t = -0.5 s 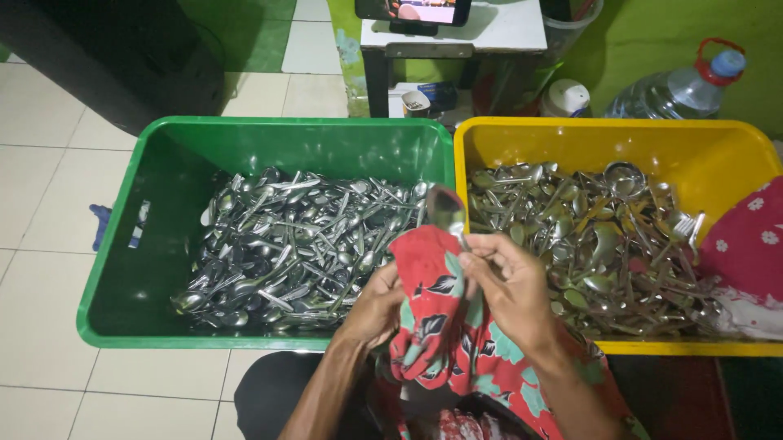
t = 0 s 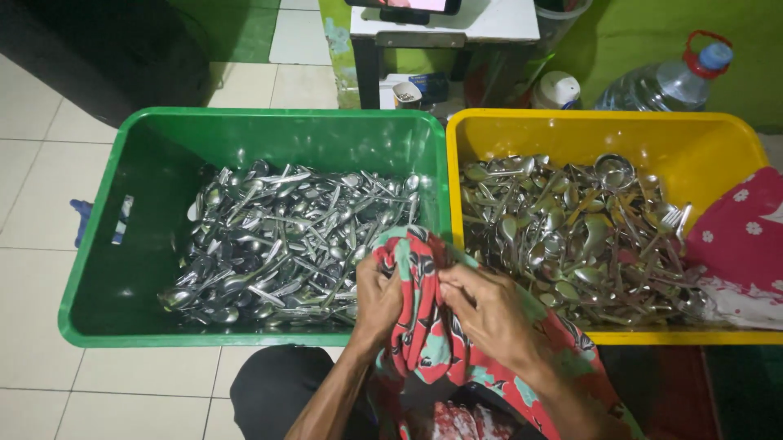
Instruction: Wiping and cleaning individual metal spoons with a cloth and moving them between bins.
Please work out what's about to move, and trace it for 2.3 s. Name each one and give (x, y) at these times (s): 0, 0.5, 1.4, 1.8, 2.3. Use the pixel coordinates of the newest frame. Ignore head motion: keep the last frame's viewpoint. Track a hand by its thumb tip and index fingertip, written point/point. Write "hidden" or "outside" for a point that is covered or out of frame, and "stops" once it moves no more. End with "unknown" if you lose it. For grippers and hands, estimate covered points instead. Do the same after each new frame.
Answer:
red floral cloth: (438, 315) (431, 314) (470, 338) (484, 330) (472, 313)
left hand: (411, 258)/(419, 263) (395, 261)/(402, 260) (452, 306)/(452, 318) (411, 318)/(434, 301) (392, 266)/(400, 231)
right hand: (445, 292)/(440, 281) (442, 297)/(439, 281) (473, 279)/(476, 281) (632, 182)/(643, 176) (532, 289)/(528, 293)

